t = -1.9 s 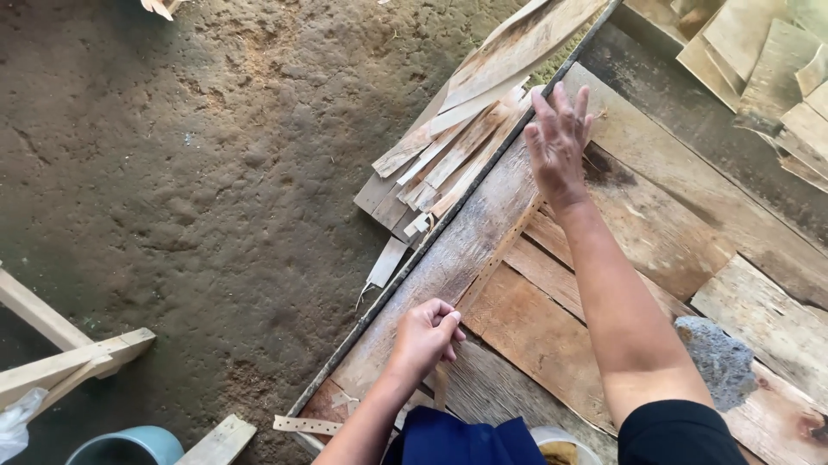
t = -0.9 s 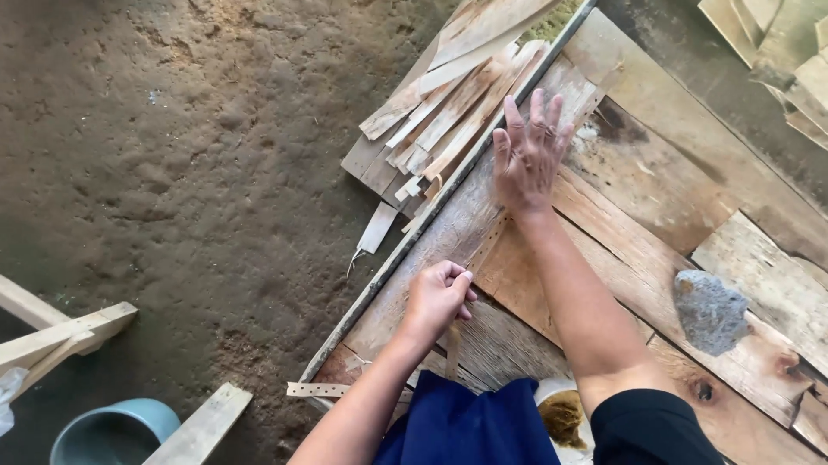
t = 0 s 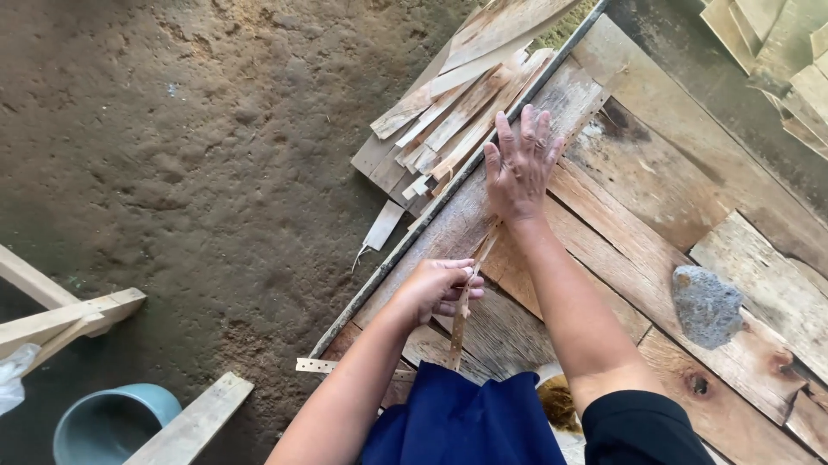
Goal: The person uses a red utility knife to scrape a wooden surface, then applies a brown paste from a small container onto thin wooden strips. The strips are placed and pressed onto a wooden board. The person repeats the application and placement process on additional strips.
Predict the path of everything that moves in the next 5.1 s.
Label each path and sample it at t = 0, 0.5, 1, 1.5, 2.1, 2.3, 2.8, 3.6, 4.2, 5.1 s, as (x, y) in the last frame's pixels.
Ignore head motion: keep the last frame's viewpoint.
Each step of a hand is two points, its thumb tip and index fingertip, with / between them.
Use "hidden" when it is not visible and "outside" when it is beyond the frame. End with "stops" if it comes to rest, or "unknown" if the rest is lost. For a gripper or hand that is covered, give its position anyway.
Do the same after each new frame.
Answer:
long perforated brown tape strip: (489, 240) (482, 254) (472, 259) (457, 278) (438, 301) (436, 304) (438, 307) (417, 330) (421, 320) (413, 330)
left hand: (471, 273)/(470, 266) (440, 326)/(442, 335) (428, 321)/(433, 324) (429, 323)/(435, 325) (429, 322)/(435, 326) (421, 333)/(427, 330) (416, 346)/(424, 331) (352, 448)/(349, 388) (395, 374)/(381, 376) (378, 379)/(382, 349)
right hand: (487, 141)/(497, 115) (490, 145)/(502, 116) (474, 163)/(481, 128) (444, 193)/(451, 160) (416, 216)/(428, 181) (420, 216)/(430, 183) (418, 216)/(431, 187) (417, 216)/(430, 188) (437, 210)/(448, 188) (430, 230)/(440, 207)

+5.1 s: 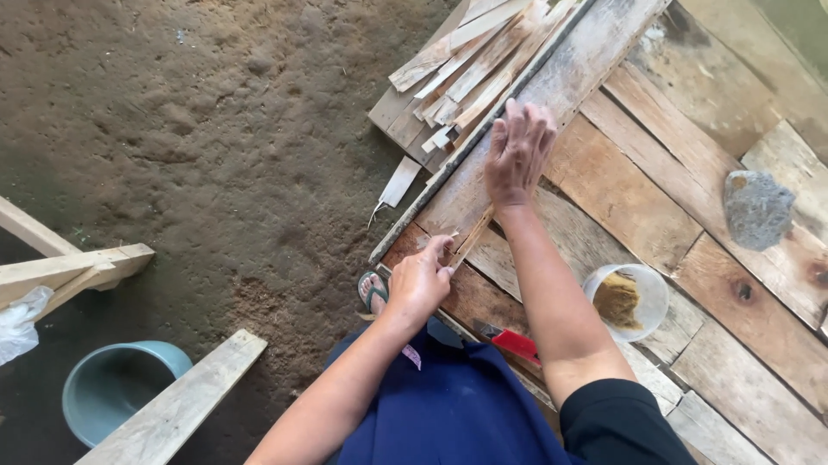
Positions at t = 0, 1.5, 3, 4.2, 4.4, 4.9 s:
long perforated brown tape strip: (481, 225) (450, 261) (446, 278) (526, 199) stops
short perforated brown tape strip: hidden hidden hidden hidden (278, 208) (250, 296)
left hand: (449, 270)/(449, 244) (448, 271)/(440, 255) (433, 274)/(428, 259) (417, 238)/(422, 227) (330, 220)/(312, 195) (306, 255)/(296, 243)
right hand: (502, 123)/(509, 102) (449, 174)/(464, 146) (453, 242)/(475, 203) (457, 258)/(482, 221) (445, 240)/(485, 205) (475, 225)/(484, 207)

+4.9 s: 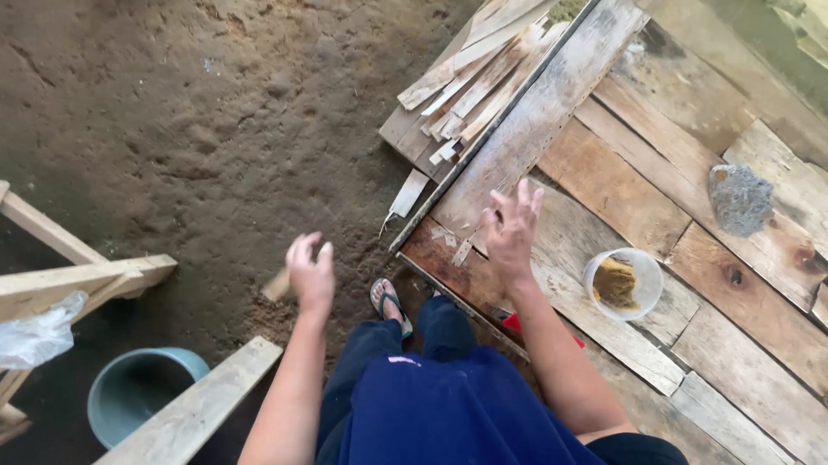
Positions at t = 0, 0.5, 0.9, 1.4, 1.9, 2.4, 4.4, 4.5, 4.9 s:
short perforated brown tape strip: (278, 284) (392, 218) (435, 178) (473, 146) (477, 141) (474, 143) hidden (474, 138) (478, 128)
left hand: (328, 247)/(319, 237) (455, 263)/(438, 217) (494, 225)/(503, 189) (519, 192)/(526, 156) (520, 189)/(527, 150) (518, 190)/(528, 149) unknown
right hand: (482, 212)/(490, 196) (443, 185)/(459, 154) (572, 116)/(590, 93) (560, 53)/(582, 22) outside outside outside outside outside

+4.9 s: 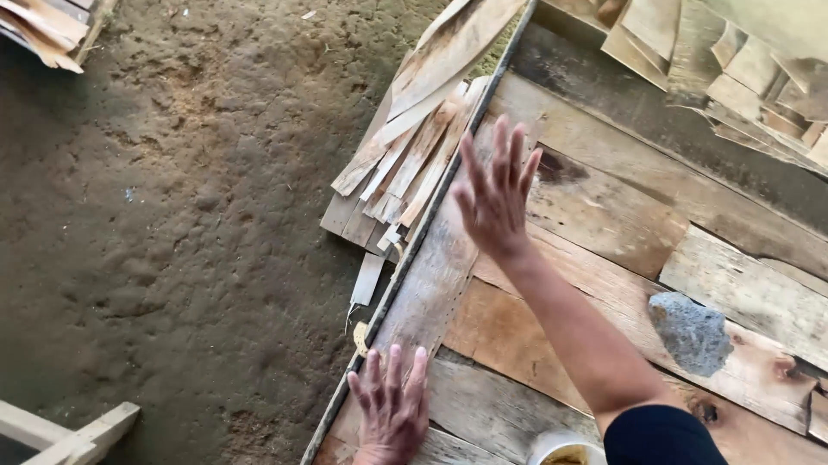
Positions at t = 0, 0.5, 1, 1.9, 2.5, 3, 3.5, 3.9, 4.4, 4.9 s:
short perforated brown tape strip: (361, 338) (294, 395) outside outside outside outside outside outside outside outside
left hand: (420, 386)/(422, 353) (341, 451)/(322, 427) outside outside outside/(498, 441) outside outside outside/(538, 462) outside outside
right hand: (456, 186)/(471, 138) (409, 266)/(413, 239) (368, 360)/(381, 319) outside outside outside outside outside outside outside

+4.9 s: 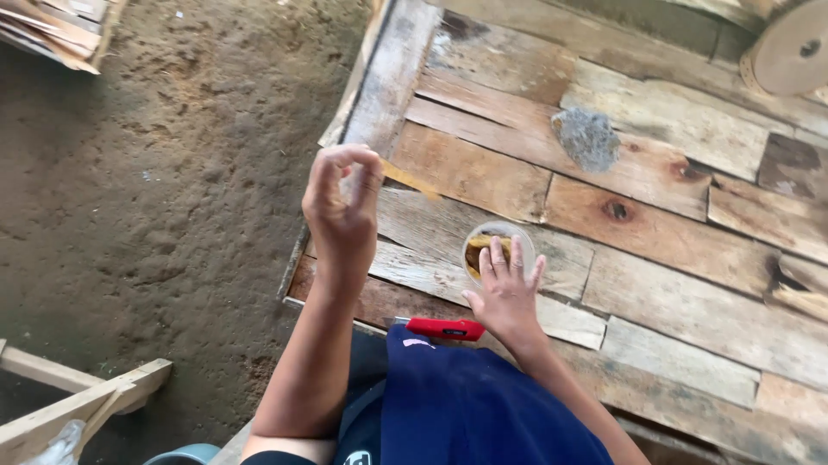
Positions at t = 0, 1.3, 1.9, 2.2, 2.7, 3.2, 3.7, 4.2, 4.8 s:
short perforated brown tape strip: (408, 180) (408, 142) (405, 124) (403, 124) (399, 128) (400, 137) (398, 141) (395, 149) (396, 139)
left hand: (380, 162)/(376, 165) (424, 102)/(428, 100) (418, 80)/(426, 80) (417, 79)/(427, 76) (418, 80)/(435, 78) (416, 115)/(429, 88) (412, 115)/(429, 83) (405, 139)/(422, 99) (403, 141)/(423, 100)
right hand: (465, 296)/(484, 253) (401, 149)/(395, 159) (398, 132)/(388, 142) (397, 132)/(387, 142) (397, 132)/(386, 143) (398, 135)/(388, 147) (397, 144)/(387, 157) (395, 139)/(387, 149) (390, 141)/(381, 149)

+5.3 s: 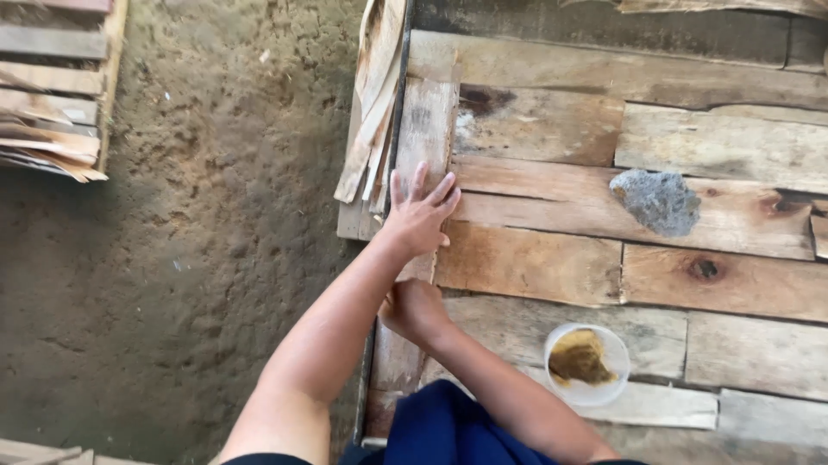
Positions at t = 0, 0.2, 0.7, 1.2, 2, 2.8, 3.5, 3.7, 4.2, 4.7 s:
short perforated brown tape strip: (388, 300) (476, 205) (490, 145) (488, 153) (420, 374) (432, 342) (443, 312) (448, 311) (438, 301) (437, 305)
left hand: (447, 243)/(457, 193) (443, 243)/(453, 182) (440, 246)/(444, 213) (446, 283)/(442, 252) (429, 358)/(430, 344) (437, 404)/(448, 408) (438, 302)/(442, 276) (445, 301)/(448, 274) (439, 277)/(450, 264) (436, 276)/(456, 266)
right hand: (389, 295)/(389, 306) (456, 234)/(469, 228) (448, 173)/(484, 158) (443, 189)/(483, 164) (422, 374)/(414, 365) (420, 394)/(419, 370) (459, 326)/(467, 337) (452, 322)/(455, 327) (436, 309)/(436, 316) (434, 310)/(435, 316)

